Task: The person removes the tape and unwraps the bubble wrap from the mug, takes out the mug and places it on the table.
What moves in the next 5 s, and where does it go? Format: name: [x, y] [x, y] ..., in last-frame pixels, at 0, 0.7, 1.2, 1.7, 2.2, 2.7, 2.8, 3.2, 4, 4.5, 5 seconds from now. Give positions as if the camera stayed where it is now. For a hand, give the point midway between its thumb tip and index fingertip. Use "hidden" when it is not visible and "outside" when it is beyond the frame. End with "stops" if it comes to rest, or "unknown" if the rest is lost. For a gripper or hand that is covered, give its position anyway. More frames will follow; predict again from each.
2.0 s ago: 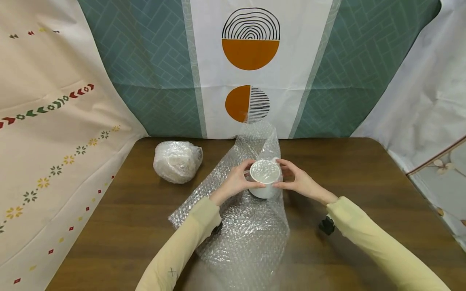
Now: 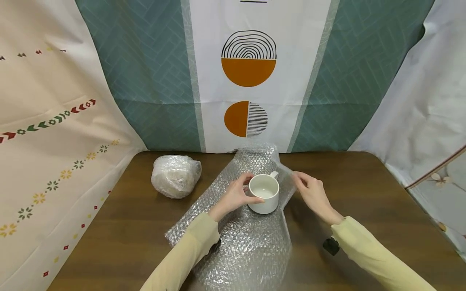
left hand: [258, 189] [258, 189] [257, 189] [258, 190] [258, 190] [258, 191] [258, 191] [258, 191] [258, 190] [254, 191] [246, 211]
right hand: [291, 175] [312, 188] [311, 197] [317, 191] [310, 172] [291, 172] [286, 173] [276, 171] [271, 173] stops

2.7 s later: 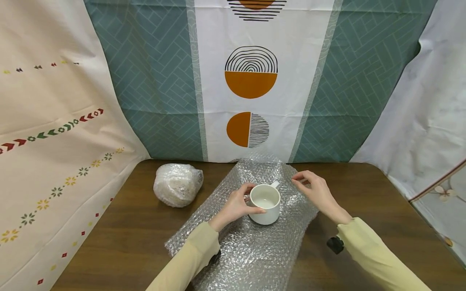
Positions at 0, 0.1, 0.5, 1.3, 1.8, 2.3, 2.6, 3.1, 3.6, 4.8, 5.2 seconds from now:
white ceramic mug: [264, 205] [264, 205] [264, 204] [265, 204] [265, 205] [264, 205] [265, 205] [265, 205] [284, 188] [346, 181] [347, 182]
left hand: [259, 199] [259, 199] [259, 199] [259, 199] [255, 200] [247, 220] [245, 224] stops
right hand: [292, 181] [287, 182] [278, 180] [272, 182] [271, 183] [272, 185] [273, 187] [278, 190] [303, 177] [369, 179] [369, 181]

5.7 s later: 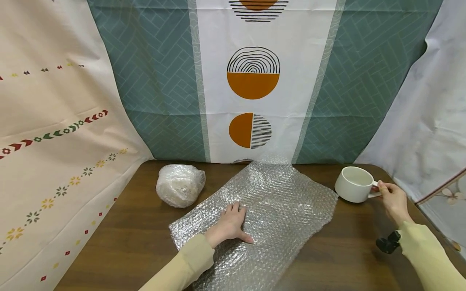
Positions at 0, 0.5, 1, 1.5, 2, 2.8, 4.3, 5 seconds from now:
clear bubble wrap sheet: [257, 227] [263, 226] [268, 226] [270, 226] [273, 222] [277, 213] stops
left hand: [248, 225] [251, 226] [255, 228] [247, 230] [252, 221] [244, 211] stops
right hand: [376, 184] [381, 176] [309, 219] [312, 233] [316, 239] [340, 198] [385, 194] [372, 181]

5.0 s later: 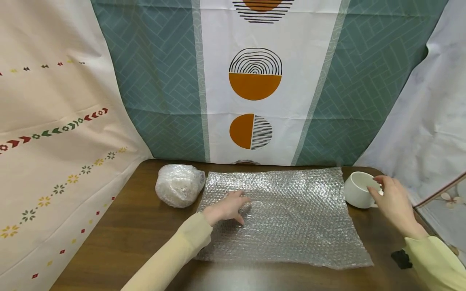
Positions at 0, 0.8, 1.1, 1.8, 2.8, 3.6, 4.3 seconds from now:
bubble-wrapped bundle: [180, 185] [180, 185] [180, 185] [180, 185] [180, 186] [179, 177] [200, 174]
left hand: [246, 211] [205, 175] [181, 167] [159, 172] [164, 178] [164, 169] [186, 165]
right hand: [371, 184] [266, 182] [243, 183] [205, 185] [190, 186] [192, 178] [215, 173]

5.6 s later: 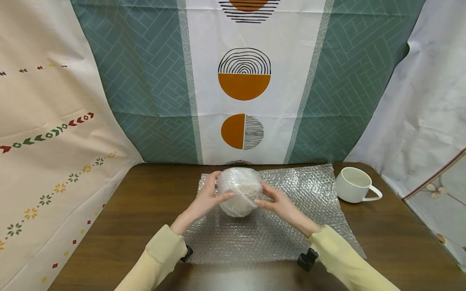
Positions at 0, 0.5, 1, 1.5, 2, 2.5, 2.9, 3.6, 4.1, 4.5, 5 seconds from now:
bubble-wrapped bundle: [240, 192] [242, 198] [241, 199] [242, 198] [242, 198] [246, 194] [249, 195] [252, 200] stops
left hand: [224, 183] [227, 189] [223, 192] [225, 192] [225, 189] [228, 183] [230, 180] [237, 180] [237, 180] [231, 183] [238, 194]
right hand: [256, 190] [260, 197] [269, 186] [260, 180] [260, 181] [267, 183] [271, 193] [269, 208] [268, 209] [267, 210] [267, 216]

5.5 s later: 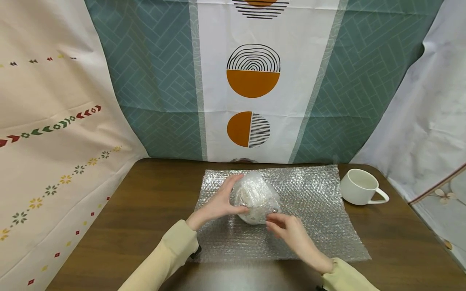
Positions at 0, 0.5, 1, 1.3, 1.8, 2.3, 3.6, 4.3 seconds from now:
right hand: [263, 221] [265, 221] [262, 218] [263, 215] [263, 212] [263, 212] [264, 210] [267, 208]

